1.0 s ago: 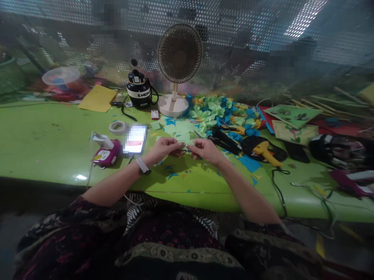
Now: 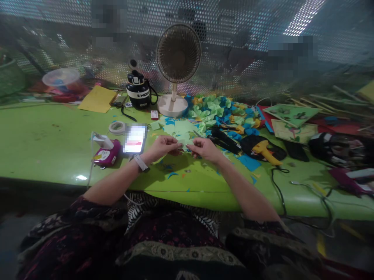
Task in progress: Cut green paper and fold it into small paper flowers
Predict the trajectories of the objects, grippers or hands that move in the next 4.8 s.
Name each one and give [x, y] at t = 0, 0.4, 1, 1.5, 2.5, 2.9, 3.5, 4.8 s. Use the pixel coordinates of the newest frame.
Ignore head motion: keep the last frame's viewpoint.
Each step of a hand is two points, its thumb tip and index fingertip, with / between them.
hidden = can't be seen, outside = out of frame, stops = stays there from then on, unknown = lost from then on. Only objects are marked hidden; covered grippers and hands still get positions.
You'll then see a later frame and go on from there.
light green folded paper flower: [185, 146] [186, 143] [186, 144] [181, 143] [183, 157] [182, 156] stops
black stapler: [225, 140] [225, 140] [216, 131] [214, 147] [197, 157] stops
left hand: [184, 145]/[180, 146] [179, 138]/[175, 140] [182, 143]/[178, 144] [177, 139]/[173, 141] [185, 158]/[180, 156] stops
right hand: [185, 146]/[192, 149] [195, 155]/[194, 153] [212, 134]/[213, 127] [212, 150]/[209, 144] [188, 146]/[189, 143] [173, 136]/[178, 140] [176, 139]/[178, 140] [177, 139]/[178, 142]

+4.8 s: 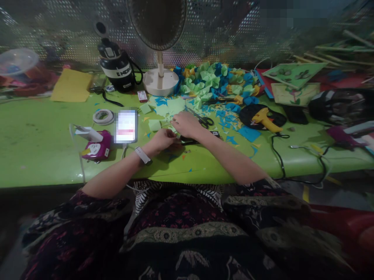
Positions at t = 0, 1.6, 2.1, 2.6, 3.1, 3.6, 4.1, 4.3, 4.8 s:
light green folded paper flower: [178, 136] hidden hidden hidden [179, 139] [181, 127] [181, 128] [180, 129] [178, 127]
black stapler: [194, 139] [194, 139] [195, 139] [195, 139] [199, 136] [205, 119] [221, 110] [226, 117] [226, 117]
left hand: [181, 140]/[177, 139] [198, 121]/[196, 127] [196, 123]/[194, 129] [189, 121]/[190, 111] [181, 140]/[182, 134] [178, 132]/[176, 128] [178, 129]/[175, 129] [178, 128]/[174, 131] [176, 124]/[175, 119]

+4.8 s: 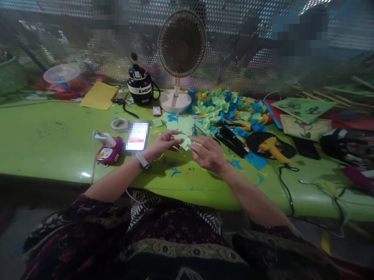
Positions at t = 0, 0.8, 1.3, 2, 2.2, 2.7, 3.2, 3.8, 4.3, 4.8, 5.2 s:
light green folded paper flower: [185, 143] [188, 142] [188, 142] [187, 143] [189, 146] [187, 149] stops
left hand: [183, 140]/[184, 135] [184, 143]/[182, 136] [184, 144]/[183, 137] [186, 148]/[186, 140] [187, 151]/[188, 143] [189, 158]/[189, 147] [189, 157]/[188, 146] [188, 157]/[189, 147] [188, 159]/[189, 146] [187, 158]/[190, 146] [187, 154]/[187, 143]
right hand: [193, 152]/[185, 149] [196, 147]/[191, 142] [193, 147]/[191, 139] [192, 150]/[188, 137] [191, 151]/[186, 139] [190, 153]/[182, 146] unknown

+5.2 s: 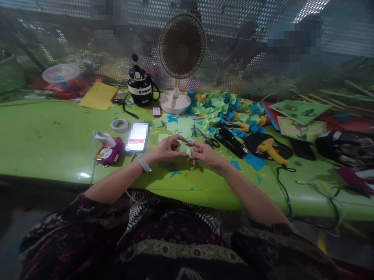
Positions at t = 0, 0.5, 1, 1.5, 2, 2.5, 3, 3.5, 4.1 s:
left hand: [187, 155]/[187, 144] [186, 144]/[183, 138] [186, 145]/[185, 139] [187, 146]/[186, 139] [187, 149]/[188, 141] [186, 145]/[185, 133] [181, 146]/[185, 130] [182, 147]/[188, 134] [182, 146]/[187, 139]
right hand: [186, 155]/[184, 146] [191, 145]/[194, 142] [187, 150]/[189, 147] [187, 149]/[191, 148] [187, 149]/[189, 146] [189, 147]/[192, 139] stops

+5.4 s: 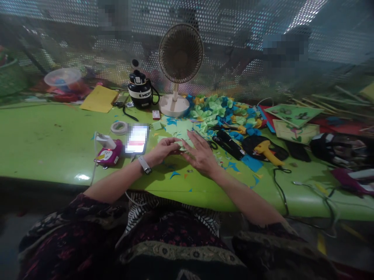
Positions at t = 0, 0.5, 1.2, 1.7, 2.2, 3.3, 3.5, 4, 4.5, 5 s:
left hand: [183, 145]/[183, 142] [182, 145]/[184, 140] [183, 148]/[185, 145] [179, 147]/[185, 145] [178, 153]/[184, 148] [177, 144]/[181, 141] [178, 144]/[181, 142] [178, 144]/[181, 143] [180, 150]/[183, 146] [177, 151]/[184, 146]
right hand: [183, 154]/[179, 142] [198, 142]/[196, 130] [191, 149]/[185, 144] [190, 147]/[186, 145] [189, 147]/[187, 151] [188, 144]/[185, 144] [189, 144]/[185, 145] [188, 145]/[185, 145] [189, 150]/[182, 147] [192, 149]/[183, 145]

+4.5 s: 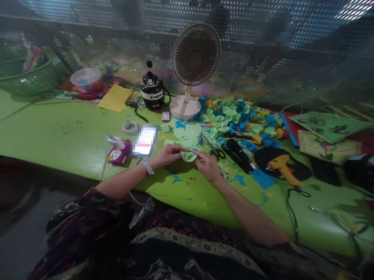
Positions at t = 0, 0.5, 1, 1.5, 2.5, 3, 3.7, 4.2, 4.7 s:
light green folded paper flower: [189, 156] [192, 155] [189, 154] [190, 151] [189, 152] [189, 150] [189, 147] [191, 151] [191, 153]
left hand: [185, 155]/[189, 152] [182, 156]/[190, 151] [182, 155]/[188, 153] [184, 155]/[185, 153] [183, 153]/[190, 140] [183, 149]/[186, 140] [179, 144]/[181, 142] [182, 149]/[185, 147] [185, 152]/[187, 153]
right hand: [194, 157]/[188, 152] [198, 156]/[189, 150] [195, 156]/[188, 151] [194, 156]/[189, 155] [192, 157]/[184, 153] [194, 153]/[191, 152] [203, 149]/[201, 147] [193, 140]/[191, 140] [168, 127]/[169, 126]

